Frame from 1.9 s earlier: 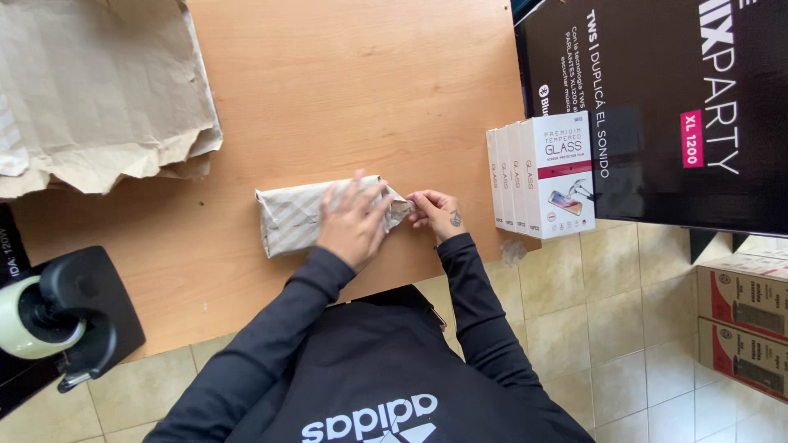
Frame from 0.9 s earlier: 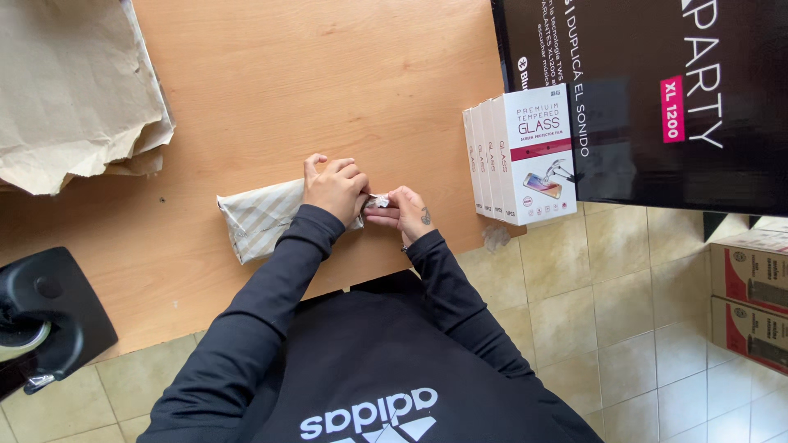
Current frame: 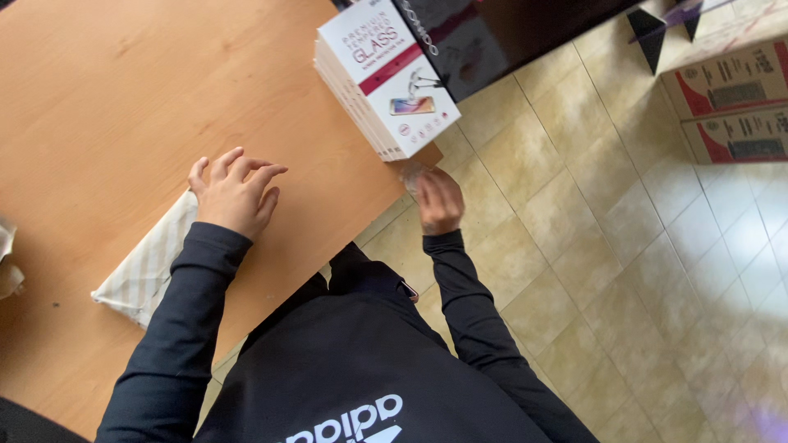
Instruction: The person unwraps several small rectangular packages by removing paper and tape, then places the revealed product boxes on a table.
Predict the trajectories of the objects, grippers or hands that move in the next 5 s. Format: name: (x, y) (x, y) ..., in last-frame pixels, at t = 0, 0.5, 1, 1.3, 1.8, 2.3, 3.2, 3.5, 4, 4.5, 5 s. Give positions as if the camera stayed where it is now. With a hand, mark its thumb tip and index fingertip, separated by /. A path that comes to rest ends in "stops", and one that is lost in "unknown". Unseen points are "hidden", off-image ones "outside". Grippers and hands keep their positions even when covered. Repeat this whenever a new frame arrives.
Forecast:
striped brown wrapping paper: (166, 258) (163, 261) (184, 250) (173, 257) (180, 250) (187, 245) (194, 244) (197, 235) (204, 246) (205, 242) (209, 239)
clear tape piece: hidden hidden hidden hidden hidden hidden (125, 313) (129, 310) (136, 309) (108, 317) (111, 325)
left hand: (274, 191)/(276, 171) (267, 210)/(268, 189) (162, 275)/(141, 261) (149, 311)/(102, 305) (133, 313)/(114, 300) (127, 304)/(123, 302) (122, 318)/(97, 308) (123, 313)/(116, 306) (127, 310)/(124, 304) (99, 325)/(94, 319) (94, 328)/(108, 321)
right hand: (419, 175)/(420, 174) (418, 211)/(419, 184) (256, 253)/(259, 249) (181, 290)/(170, 277) (168, 312)/(128, 291) (174, 308)/(130, 292) (156, 313)/(110, 294) (129, 343)/(91, 308) (118, 326)/(122, 314) (124, 316)/(127, 311) (117, 306)/(121, 304)

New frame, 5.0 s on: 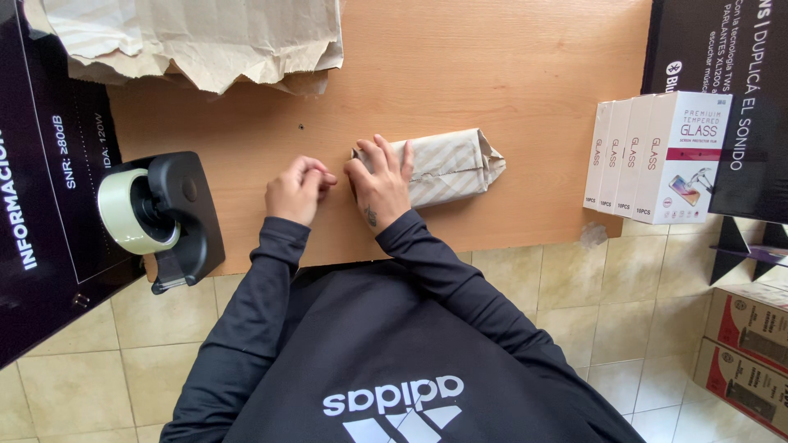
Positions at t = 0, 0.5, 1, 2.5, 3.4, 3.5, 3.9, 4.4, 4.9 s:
striped brown wrapping paper: (425, 170) (427, 163) (427, 163) (418, 168) (384, 181) (385, 183) (387, 185) (391, 186) (400, 172)
clear tape piece: (330, 180) (367, 178) (507, 244) hidden hidden hidden hidden hidden hidden
left hand: (319, 173)/(329, 175) (365, 178)/(361, 164) (470, 221)/(476, 207) (405, 195)/(408, 172) (403, 209)/(405, 169) (400, 211)/(404, 170) (410, 207)/(401, 173) (414, 216)/(402, 171) (401, 199)/(411, 182)
right hand: (346, 169)/(350, 170) (364, 190)/(371, 173) (516, 239)/(511, 238) (419, 206)/(428, 197) (410, 188)/(422, 168) (409, 190)/(421, 169) (413, 191)/(426, 168) (419, 192)/(436, 165) (420, 200)/(447, 175)

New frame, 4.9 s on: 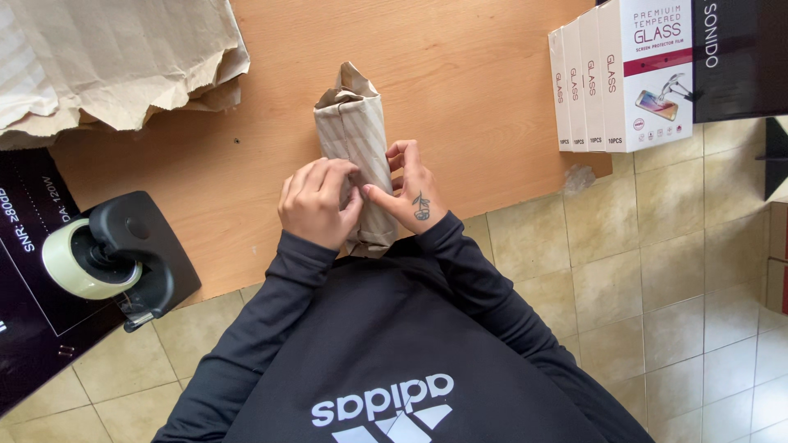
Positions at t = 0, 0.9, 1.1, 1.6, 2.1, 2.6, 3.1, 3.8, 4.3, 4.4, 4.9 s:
striped brown wrapping paper: (357, 162) (364, 184) (364, 179) (359, 160) (366, 164) (361, 183) (351, 183) (350, 170) (354, 170) (354, 170) (364, 179)
clear tape piece: hidden hidden hidden hidden hidden hidden (343, 178) (353, 168) (351, 147) (352, 146) (386, 176)
left hand: (351, 191)/(353, 172) (361, 187)/(361, 186) (360, 183)/(356, 175) (347, 201)/(333, 139) (363, 187)/(360, 181) (347, 198)/(350, 203) (337, 182)/(328, 181) (344, 175)/(340, 168) (347, 151)/(340, 147) (351, 153)/(345, 147) (364, 175)/(363, 161)
right hand: (369, 188)/(393, 155) (376, 190)/(394, 158) (384, 183)/(401, 155) (369, 195)/(397, 162) (375, 188)/(401, 156) (366, 199)/(389, 165) (369, 195)/(387, 161) (346, 179)/(365, 173) (341, 178)/(373, 159) (339, 180)/(372, 155) (393, 178)/(395, 175)

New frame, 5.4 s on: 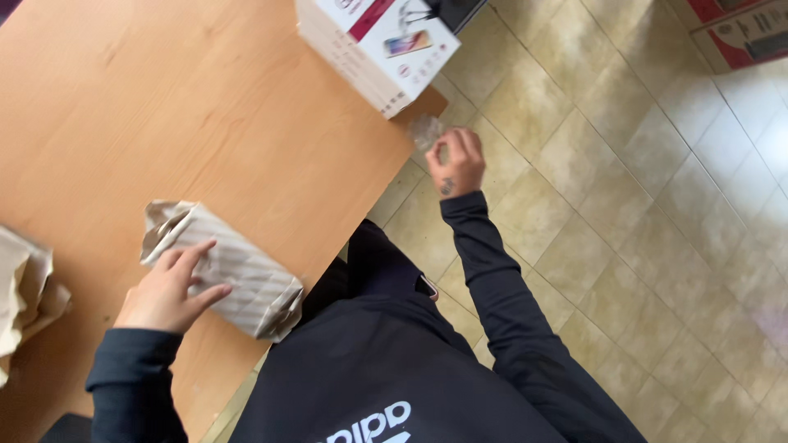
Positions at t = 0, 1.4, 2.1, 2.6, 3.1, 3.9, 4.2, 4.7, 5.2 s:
striped brown wrapping paper: (228, 271) (226, 264) (204, 287) (232, 271) (227, 270) (204, 227) (198, 222) (214, 244) (236, 261)
white tempered glass box: hidden (217, 285) (204, 279) (237, 286) (218, 278) (218, 229) (219, 228) (206, 248) (207, 209)
left hand: (227, 289)/(215, 244) (209, 305)/(140, 297) (228, 346)/(151, 305) (158, 303)/(146, 291) (161, 271)/(137, 244) (272, 283)/(243, 283) (259, 268)/(201, 251) (168, 250)/(96, 226) (197, 275)/(175, 271)
right hand: (441, 142)/(439, 144) (231, 258)/(232, 219) (206, 289)/(190, 286) (250, 295)/(227, 268) (228, 301)/(229, 263) (201, 232)/(236, 203) (191, 237)/(233, 215) (185, 261)/(202, 230) (201, 208)/(218, 174)

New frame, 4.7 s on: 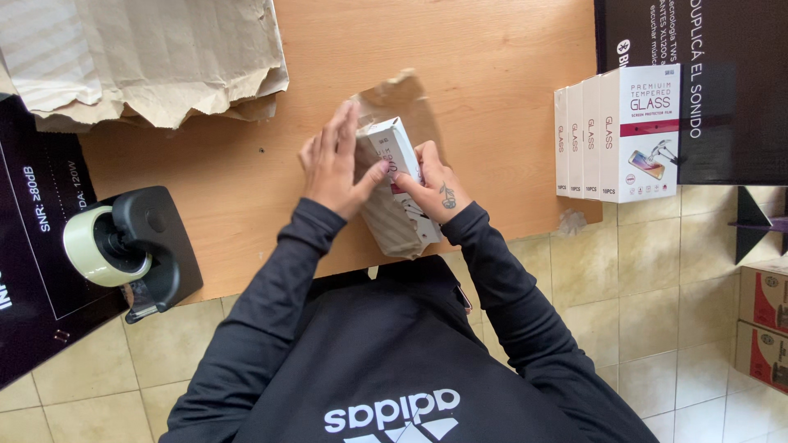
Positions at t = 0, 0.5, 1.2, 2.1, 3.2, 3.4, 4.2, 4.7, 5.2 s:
striped brown wrapping paper: (388, 178) (388, 202) (363, 186) (359, 189) (406, 164) (406, 164) (406, 164) (406, 164) (362, 183)
white tempered glass box: (399, 180) (425, 155) (426, 157) (453, 192) (604, 192) (659, 164) (658, 131) stops
left hand: (386, 159)/(359, 103) (373, 190)/(361, 175) (367, 235)/(333, 176) (313, 253)/(317, 153) (586, 180)/(565, 148) (640, 145)/(606, 102) (623, 108)/(589, 77) (390, 188)/(378, 172) (280, 219)/(229, 205)
right hand: (383, 176)/(405, 165) (428, 153)/(460, 142) (447, 140)/(450, 141) (460, 176)/(466, 167) (610, 258)/(640, 221) (659, 235)/(691, 194) (697, 200)/(704, 202) (633, 204)/(634, 212) (424, 168)/(444, 163)

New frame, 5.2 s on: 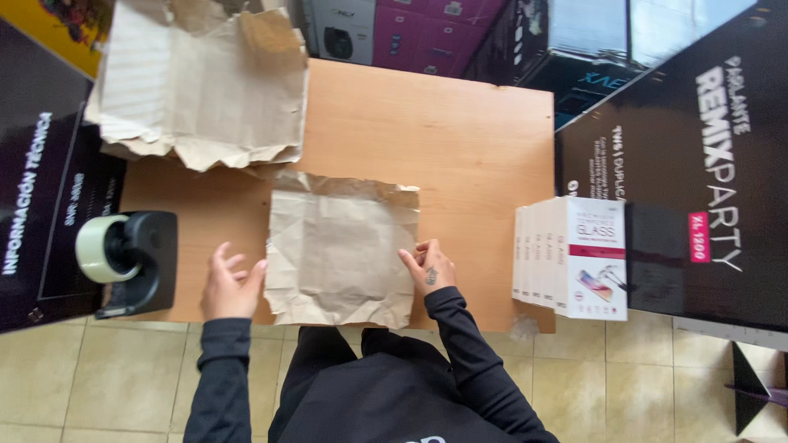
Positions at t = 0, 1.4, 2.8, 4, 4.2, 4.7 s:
striped brown wrapping paper: (341, 251) (208, 78) (188, 94) stops
left hand: (264, 265)/(226, 244) (126, 61)/(124, 67) (162, 326)/(149, 316) unknown
right hand: (400, 252)/(419, 252) (290, 99)/(302, 101) (187, 262)/(212, 304) unknown

